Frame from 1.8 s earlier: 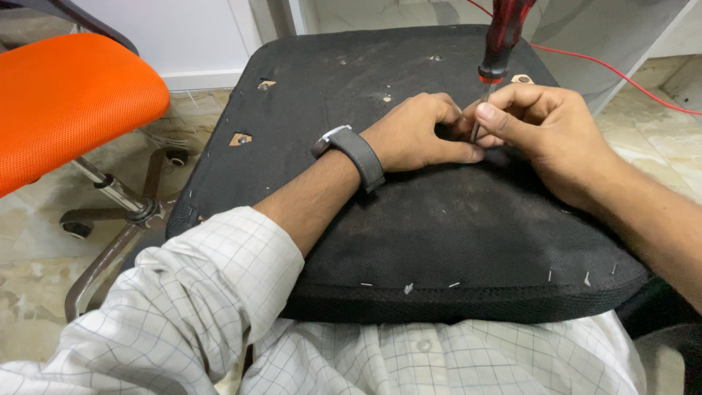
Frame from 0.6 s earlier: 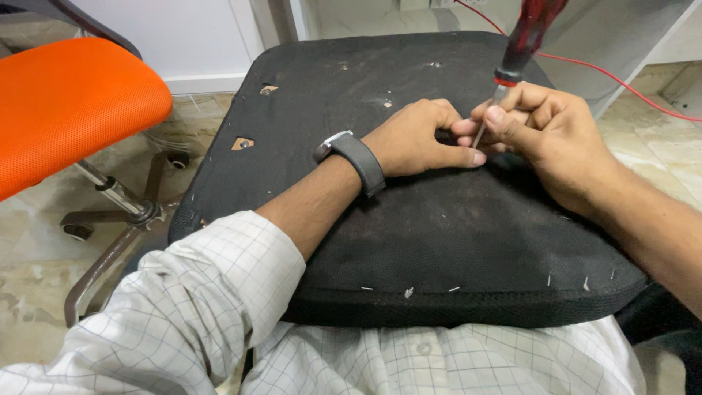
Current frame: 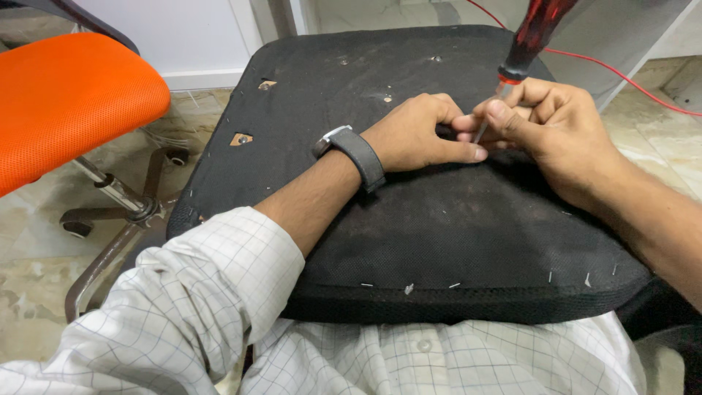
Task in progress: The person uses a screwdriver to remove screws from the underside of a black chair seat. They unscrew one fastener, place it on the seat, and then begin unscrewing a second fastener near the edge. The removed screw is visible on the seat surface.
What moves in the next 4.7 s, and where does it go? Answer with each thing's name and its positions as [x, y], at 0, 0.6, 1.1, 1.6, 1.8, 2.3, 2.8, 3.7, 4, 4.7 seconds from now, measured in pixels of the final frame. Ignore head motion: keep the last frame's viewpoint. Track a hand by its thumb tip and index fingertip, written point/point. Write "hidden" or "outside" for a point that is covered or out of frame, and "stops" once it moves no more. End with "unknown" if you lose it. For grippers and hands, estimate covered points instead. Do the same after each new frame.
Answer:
right hand: [494, 106]/[482, 113] [494, 106]/[493, 117] [493, 104]/[499, 109] [490, 112]/[490, 111] [488, 112]/[492, 114] [487, 113]/[483, 104] [497, 105]/[489, 110] [490, 109]/[477, 112] [489, 110]/[482, 109] [486, 116]/[492, 126]

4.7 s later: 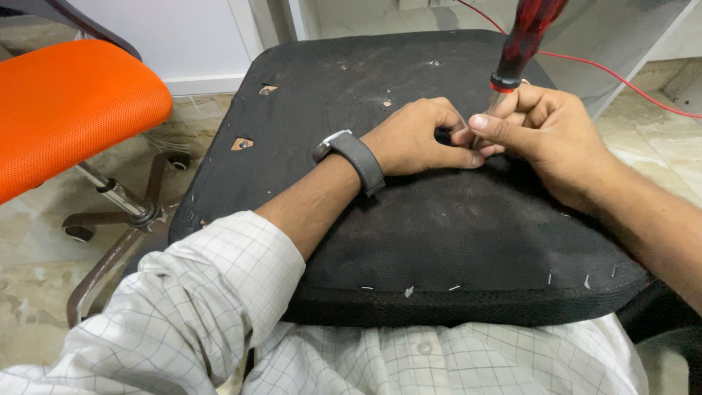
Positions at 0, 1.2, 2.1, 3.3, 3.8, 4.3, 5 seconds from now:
right hand: [483, 119]/[488, 129] [483, 123]/[472, 125] [491, 112]/[474, 118] [482, 119]/[487, 119] [481, 112]/[472, 116] [490, 109]/[479, 115] [495, 104]/[479, 112]

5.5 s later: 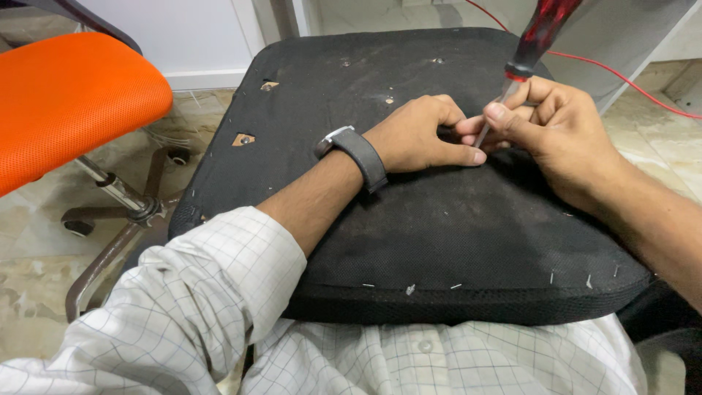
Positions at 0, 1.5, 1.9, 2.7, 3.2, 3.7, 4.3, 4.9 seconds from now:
red and black screwdriver: [516, 77] [502, 76] [492, 80] [500, 82] [504, 80] [507, 72] [514, 75] [510, 77]
right hand: [497, 107]/[493, 113] [498, 103]/[478, 113] [496, 111]/[482, 117] [489, 115]/[490, 117] [491, 113]/[488, 121] [490, 113]/[481, 111] [490, 114]/[494, 119] [492, 111]/[481, 103]

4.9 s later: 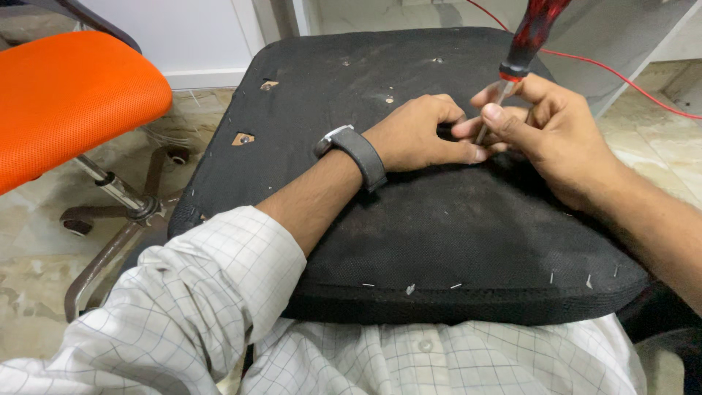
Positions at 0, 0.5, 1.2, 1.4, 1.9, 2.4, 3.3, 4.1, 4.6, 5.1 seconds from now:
red and black screwdriver: [510, 77] [514, 74] [517, 72] [520, 66] [537, 58] [543, 52] [529, 61] [512, 85] stops
left hand: [481, 158]/[460, 138] [475, 167]/[461, 132] [478, 169]/[465, 143] [484, 170]/[463, 144] [476, 158]/[461, 145] [476, 161]/[460, 154] [460, 139]/[459, 153] [448, 141]/[462, 146] [457, 153]/[448, 157] [460, 158]/[457, 153]
right hand: [492, 111]/[481, 103] [498, 105]/[476, 109] [500, 105]/[481, 110] [504, 103]/[488, 104] [513, 93]/[499, 93] [521, 86]/[508, 93] [507, 94]/[500, 107] [491, 117]/[484, 120] stops

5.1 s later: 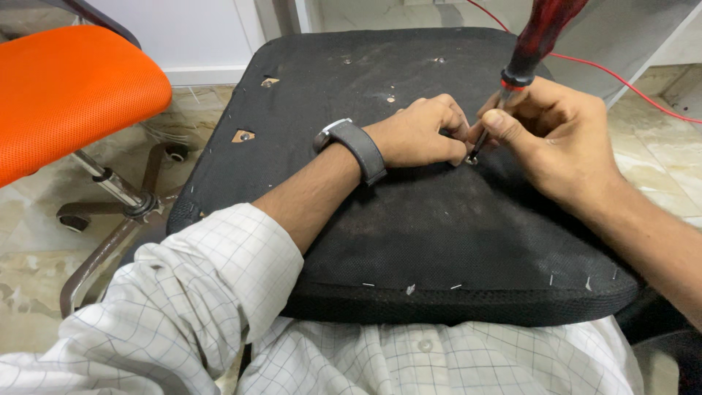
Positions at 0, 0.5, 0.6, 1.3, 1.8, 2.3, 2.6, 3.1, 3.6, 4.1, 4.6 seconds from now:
red and black screwdriver: [512, 86] [498, 87] [504, 88] [477, 100] [509, 80] [506, 85] [511, 83] [535, 61] [544, 49] stops
left hand: [462, 157]/[458, 152] [461, 151]/[459, 130] [463, 158]/[462, 143] [468, 155]/[465, 144] [468, 161]/[464, 142] [468, 159]/[460, 145] [469, 158]/[457, 144] [479, 156]/[461, 147] [478, 160]/[463, 136] [479, 162]/[454, 156] [488, 159]/[461, 154]
right hand: [491, 116]/[490, 115] [485, 125]/[479, 128] [481, 126]/[489, 128] [473, 132]/[482, 120] [494, 121]/[480, 128] [486, 119]/[485, 119] [492, 118]/[478, 120] [510, 98]/[501, 97] [520, 85]/[519, 97] [520, 84]/[524, 101] [518, 85]/[515, 96]

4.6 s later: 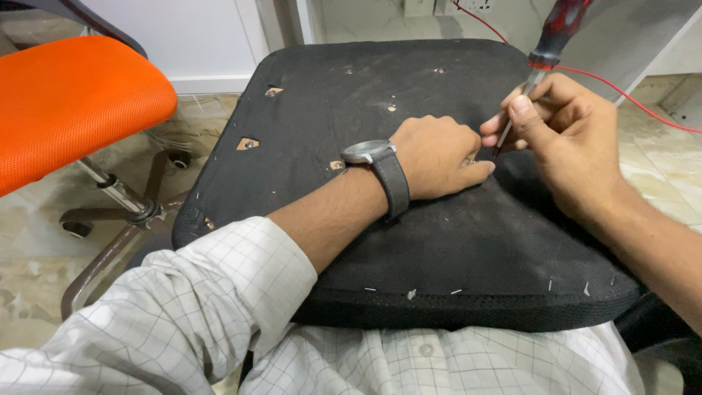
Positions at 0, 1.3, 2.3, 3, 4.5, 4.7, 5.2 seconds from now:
red and black screwdriver: [541, 66] [540, 77] [542, 73] [541, 74] [551, 71] [544, 72] [601, 54]
small metal screw: [469, 160] [431, 144] [473, 172] hidden [468, 158] [471, 174] [451, 168]
left hand: [487, 169]/[460, 164] [437, 120]/[404, 147] [476, 161]/[452, 168] [475, 158]/[455, 163] [466, 141]/[442, 160] [471, 160]/[443, 173] [465, 155]/[431, 175]
right hand: [515, 99]/[512, 110] [508, 108]/[505, 114] [508, 104]/[509, 114] [508, 103]/[508, 112] [518, 102]/[516, 109] [510, 102]/[513, 115] [566, 81]/[560, 90]

